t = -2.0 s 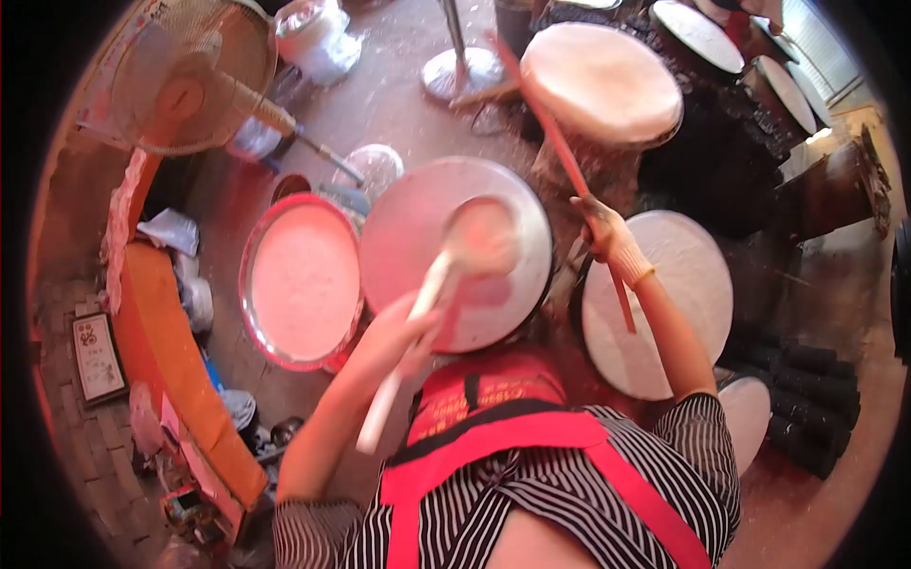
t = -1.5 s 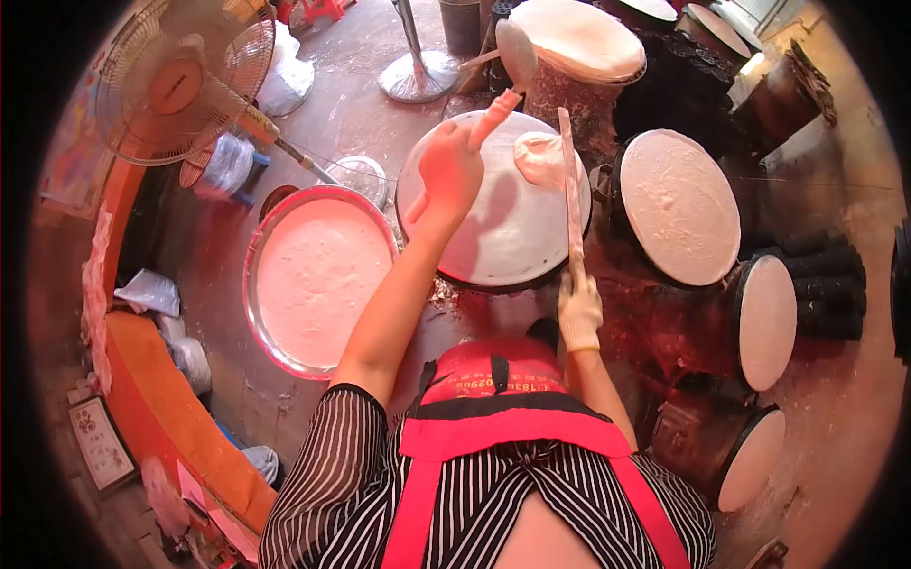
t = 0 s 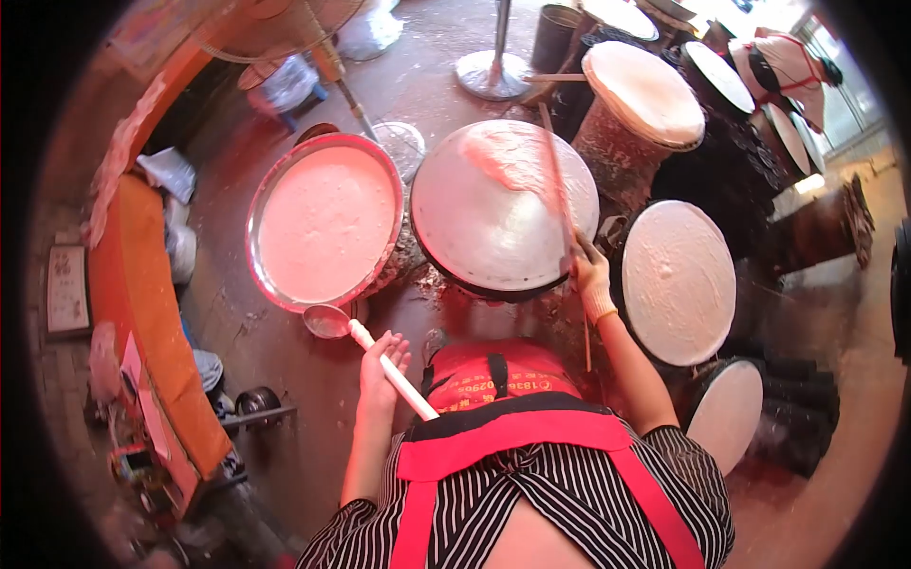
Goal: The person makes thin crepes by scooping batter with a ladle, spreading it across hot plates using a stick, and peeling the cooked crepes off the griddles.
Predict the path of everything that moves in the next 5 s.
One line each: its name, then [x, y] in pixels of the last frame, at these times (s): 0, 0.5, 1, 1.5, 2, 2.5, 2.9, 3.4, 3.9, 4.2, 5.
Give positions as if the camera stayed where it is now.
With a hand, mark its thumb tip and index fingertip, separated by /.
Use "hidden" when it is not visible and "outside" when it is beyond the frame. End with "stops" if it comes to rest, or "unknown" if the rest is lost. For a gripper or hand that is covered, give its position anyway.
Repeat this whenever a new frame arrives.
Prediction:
metal ladle with pale handle: [364, 341] [391, 372] [396, 401] [366, 345] [271, 392] [284, 401] [316, 395] [381, 393] [373, 352] [385, 337] [465, 269]
long flat wooden spreading stick: [568, 228] [571, 208] [528, 227] [509, 300] [392, 218] [443, 325] [481, 324] [567, 303] [560, 320] [540, 311] [502, 290]
left hand: [388, 333]/[391, 336] [414, 357]/[415, 348] [423, 392]/[422, 382] [387, 353]/[393, 350] [288, 400]/[294, 398] [301, 408]/[306, 409] [336, 408]/[342, 401] [407, 404]/[414, 402] [385, 363]/[387, 363] [397, 350]/[397, 348] [474, 275]/[471, 271]
right hand: [571, 243]/[571, 230] [583, 216]/[574, 204] [563, 247]/[550, 241] [545, 353]/[539, 335] [383, 235]/[391, 225] [437, 335]/[450, 324] [484, 351]/[490, 332] [579, 323]/[573, 313] [548, 296]/[556, 279] [526, 307]/[535, 290] [498, 341]/[506, 323]

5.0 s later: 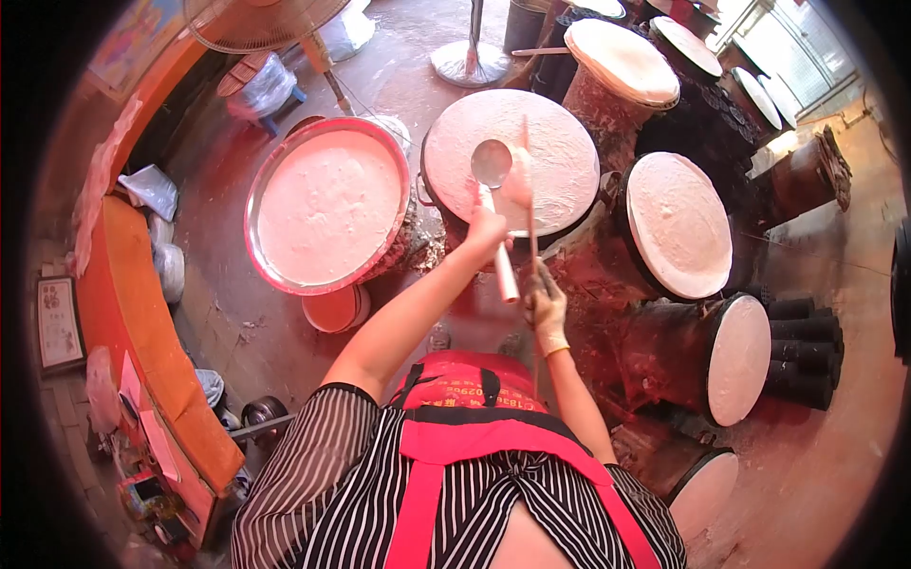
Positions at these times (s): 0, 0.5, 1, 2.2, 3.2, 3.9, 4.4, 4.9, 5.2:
metal ladle with pale handle: [492, 213] [439, 226] [410, 132] [365, 199] [563, 169] [482, 133] [297, 203] [298, 200] [273, 167]
long flat wooden spreading stick: [531, 228] [519, 264] [498, 180] [534, 154] [765, 67] [680, 94] [573, 93] [323, 195] [323, 181]
thin round crepe: [679, 223] [679, 223] [679, 223] [679, 223] [741, 114] [623, 61] stops
left hand: [501, 218]/[498, 215] [450, 220]/[455, 227] [411, 137]/[410, 136] [370, 201]/[371, 207] [556, 169]/[573, 168] [477, 138]/[493, 132] [304, 216]/[300, 208] [300, 198]/[303, 197] [276, 163]/[278, 161]
right hand: [534, 277]/[538, 261] [540, 293]/[541, 273] [504, 197]/[508, 186] [536, 230]/[552, 205] [768, 71]/[769, 70] [666, 88]/[665, 93] [582, 123]/[567, 131] [340, 211]/[329, 193] [370, 215]/[348, 187]

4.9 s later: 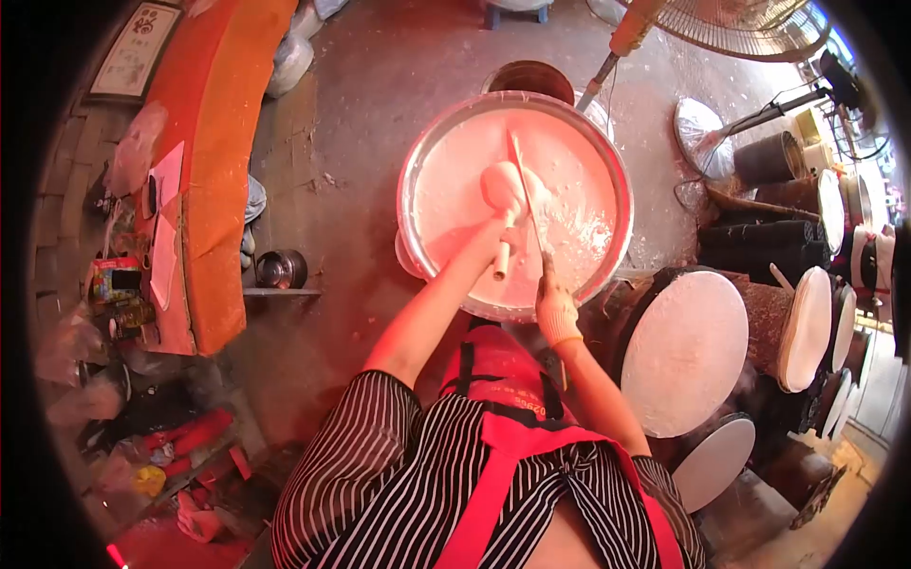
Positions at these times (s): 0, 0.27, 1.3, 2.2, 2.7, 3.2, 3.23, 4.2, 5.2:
metal ladle with pale handle: [507, 213] [543, 232] [620, 544] [708, 534] [734, 544] [684, 510] [683, 508] [647, 521] [636, 536]
long flat wooden spreading stick: [539, 245] [571, 286] [654, 519] [669, 546] [675, 533] [706, 513] [700, 517] [698, 525] [685, 535]
left hand: [511, 216]/[514, 215] [551, 231]/[556, 232] [621, 544]/[619, 544] [704, 538]/[707, 532] [722, 548]/[718, 550] [669, 522]/[664, 521] [668, 520]/[663, 519] [639, 531]/[640, 525] [627, 545]/[625, 540]
right hand: [541, 282]/[547, 251] [577, 362]/[588, 328] [618, 539]/[626, 526] [651, 551]/[661, 549] [670, 535]/[675, 533] [701, 519]/[707, 513] [694, 523]/[701, 517] [693, 534]/[699, 524] [674, 551]/[678, 541]

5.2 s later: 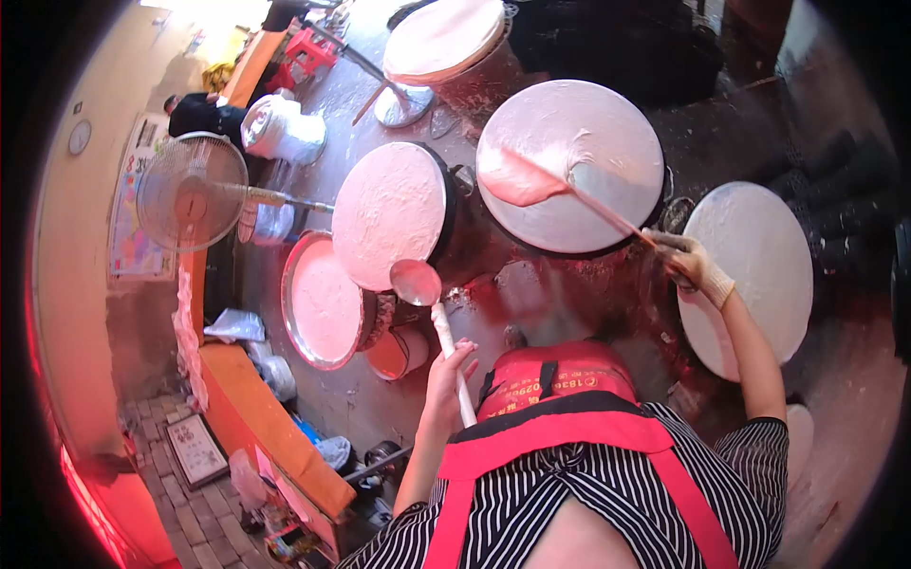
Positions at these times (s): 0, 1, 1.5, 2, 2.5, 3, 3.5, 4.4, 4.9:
metal ladle with pale handle: [443, 329] [348, 352] [362, 354] [411, 347] [450, 346] [453, 338] [468, 308] [422, 293] [420, 381]
long flat wooden spreading stick: [612, 218] [469, 225] [472, 276] [516, 291] [602, 269] [603, 295] [603, 268] [545, 285] [561, 442]
left hand: [465, 345]/[466, 343] [361, 370]/[368, 363] [375, 375]/[381, 372] [426, 371]/[433, 370] [469, 368]/[474, 370] [461, 353]/[457, 355] [478, 314]/[476, 318] [429, 290]/[431, 299] [413, 394]/[415, 390]
right hand: [653, 240]/[643, 229] [464, 227]/[467, 223] [475, 280]/[479, 267] [529, 308]/[531, 294] [600, 258]/[600, 247] [595, 281]/[604, 264] [612, 301]/[616, 281] [551, 328]/[565, 310] [530, 448]/[553, 448]

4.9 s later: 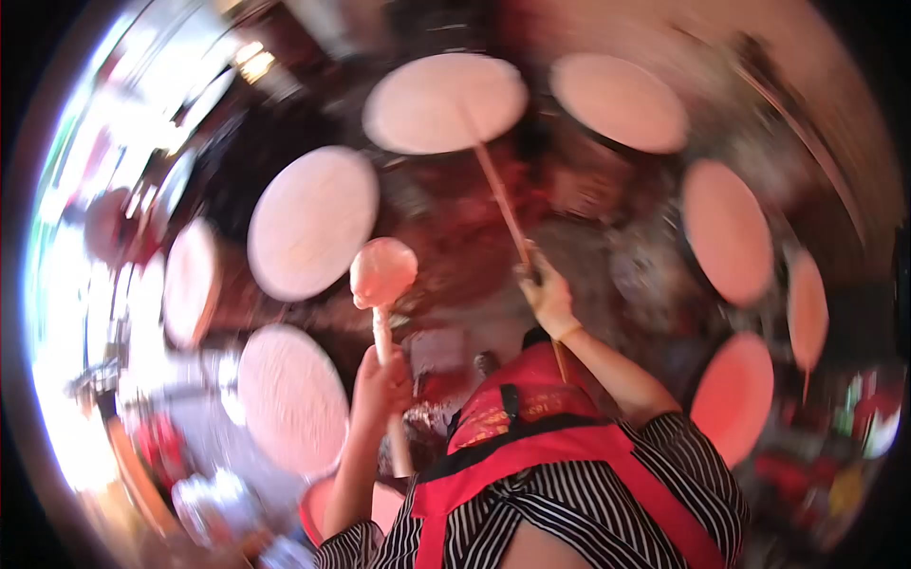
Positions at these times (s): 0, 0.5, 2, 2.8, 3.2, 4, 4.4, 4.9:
metal ladle with pale handle: [384, 334] [650, 271] [794, 196] [795, 265] [797, 228] [695, 153] [667, 183] [664, 241]
long flat wooden spreading stick: [515, 235] [720, 278] [862, 367] [802, 327] [767, 303] [751, 247] [755, 260] [763, 265]
thin round crepe: [727, 230] [727, 230] [840, 309] [811, 316] stops
left hand: [399, 351]/[398, 351] [641, 273]/[657, 281] [790, 192]/[798, 202] [796, 270]/[792, 268] [791, 219]/[792, 221] [699, 168]/[695, 171] [675, 196]/[673, 199] [676, 239]/[674, 244]
right hand: [521, 270]/[527, 250] [714, 318]/[718, 315] [862, 353]/[858, 357] [795, 341]/[790, 334] [738, 324]/[757, 322] [760, 242]/[759, 242] [754, 267]/[754, 263] [764, 270]/[763, 263]

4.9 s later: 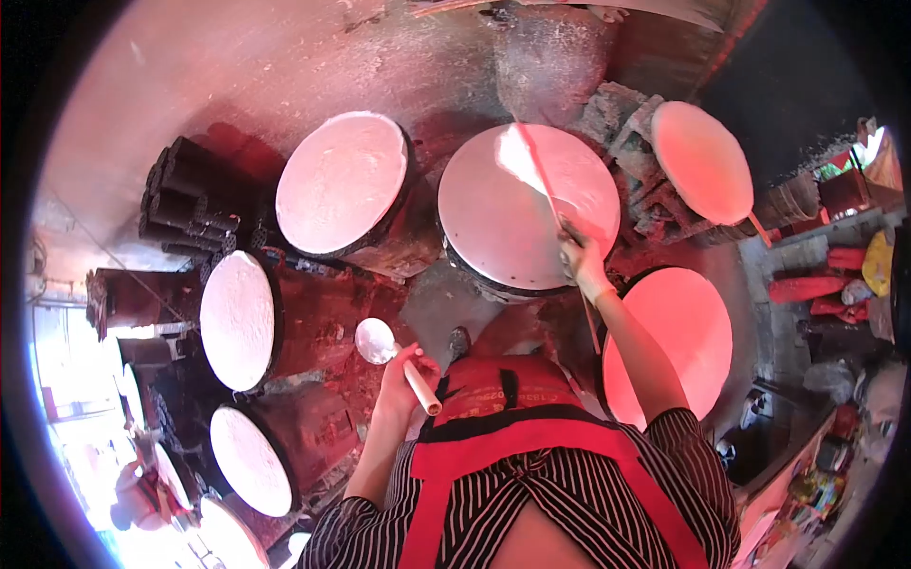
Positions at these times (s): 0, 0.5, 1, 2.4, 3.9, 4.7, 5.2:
metal ladle with pale handle: [400, 361] [415, 390] [419, 416] [307, 419] [385, 376] [427, 326] [439, 285]
long flat wooden spreading stick: [562, 230] [571, 215] [551, 245] [480, 326] [532, 297] [533, 329] [523, 340]
left hand: [414, 342]/[413, 352] [430, 371]/[434, 362] [436, 403]/[440, 389] [317, 421]/[330, 410] [402, 385]/[405, 383] [437, 331]/[434, 335] [452, 278]/[456, 287]
right hand: [565, 240]/[564, 223] [587, 234]/[577, 219] [595, 284]/[584, 275] [472, 320]/[491, 303] [537, 300]/[545, 283] [540, 364]/[547, 346] [520, 349]/[524, 335]

